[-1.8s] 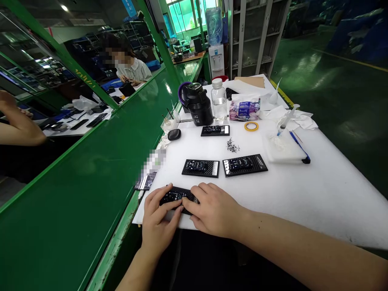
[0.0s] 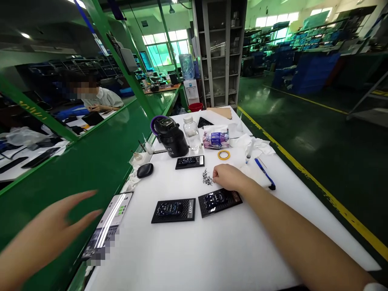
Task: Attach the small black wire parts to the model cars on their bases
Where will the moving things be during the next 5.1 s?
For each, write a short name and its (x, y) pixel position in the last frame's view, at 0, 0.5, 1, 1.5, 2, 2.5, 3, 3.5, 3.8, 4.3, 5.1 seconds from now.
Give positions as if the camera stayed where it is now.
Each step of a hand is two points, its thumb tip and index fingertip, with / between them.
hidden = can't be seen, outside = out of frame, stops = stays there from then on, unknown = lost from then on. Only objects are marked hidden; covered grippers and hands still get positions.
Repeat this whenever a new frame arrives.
model car on black base: (190, 162) (187, 162) (175, 259) (195, 261) (195, 261) (195, 261) (195, 261) (195, 261) (195, 261) (172, 259) (168, 257)
small black wire part: hidden hidden (199, 187) (182, 220) (183, 222) (188, 220) (192, 220) (191, 219) (188, 220) hidden hidden
right hand: (212, 180)/(216, 179) (215, 177)/(219, 176) (202, 190)/(200, 191) (184, 221)/(185, 222) (188, 225)/(186, 232) (194, 222)/(194, 231) (196, 220)/(194, 222) (195, 221)/(195, 222) (192, 224)/(192, 223) (197, 273)/(180, 249) (193, 273)/(174, 255)

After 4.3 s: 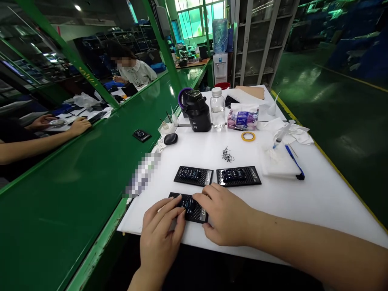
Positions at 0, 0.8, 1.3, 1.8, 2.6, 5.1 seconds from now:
model car on black base: (189, 208) (186, 206) (186, 205) (189, 206) (188, 205) outside
left hand: (180, 214)/(186, 211) (183, 203)/(175, 194) (182, 202)/(175, 191) (183, 200)/(174, 187) (185, 201)/(178, 188) (62, 265)/(47, 258)

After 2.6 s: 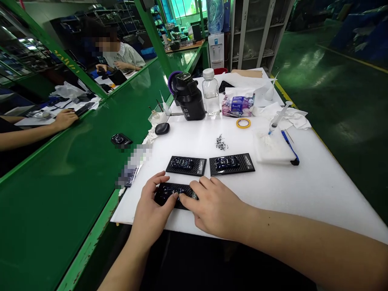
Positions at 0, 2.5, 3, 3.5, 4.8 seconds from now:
model car on black base: (176, 195) outside outside outside hidden
left hand: (175, 191)/(168, 179) (56, 257)/(40, 251) outside (43, 234)/(52, 207) unknown

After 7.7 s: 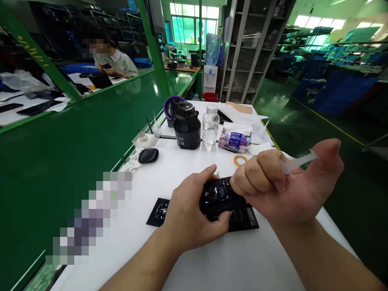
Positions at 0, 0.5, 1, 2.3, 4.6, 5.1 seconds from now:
model car on black base: (218, 195) (219, 195) (219, 195) (205, 180) (184, 264) (184, 264)
clear glue syringe: (296, 163) (288, 171) (286, 169) outside hidden hidden
left hand: (221, 208)/(218, 167) (222, 209)/(219, 170) (221, 205)/(220, 170) (208, 190)/(203, 162) (126, 266)/(136, 247) (138, 253)/(144, 247)
right hand: (350, 126)/(288, 186) (320, 138)/(281, 192) (327, 137)/(281, 189) outside/(343, 146) unknown

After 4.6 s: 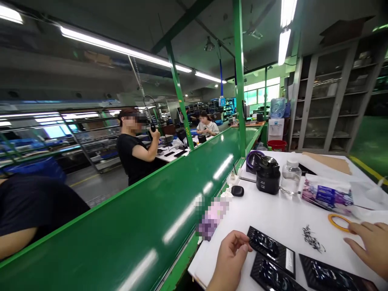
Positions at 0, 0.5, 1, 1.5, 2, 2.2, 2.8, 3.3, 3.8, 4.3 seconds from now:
left hand: (250, 245)/(248, 242) (251, 245)/(252, 246) (207, 222)/(198, 202) (220, 217)/(213, 199) (220, 205)/(215, 199) (218, 202)/(214, 198) (219, 207)/(215, 202) (220, 210)/(211, 194) (216, 213)/(211, 206) (203, 220)/(204, 218)

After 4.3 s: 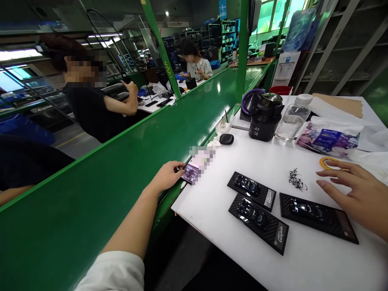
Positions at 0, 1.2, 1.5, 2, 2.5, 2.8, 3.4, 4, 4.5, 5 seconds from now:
left hand: (184, 170)/(187, 168) (192, 170)/(190, 165) (187, 169)/(190, 165) (188, 163)/(189, 166) (191, 160)/(191, 164) (196, 156)/(193, 160) (198, 158)/(193, 159) (202, 165)/(196, 143) (203, 162)/(194, 144) (188, 161)/(185, 154)
right hand: (320, 181)/(316, 176) (321, 180)/(317, 177) (321, 182)/(317, 177) (320, 182)/(315, 177) (318, 183)/(313, 178) (318, 183)/(313, 178) (317, 183)/(312, 178) (317, 180)/(310, 177) (318, 177)/(309, 174) (317, 181)/(307, 180)

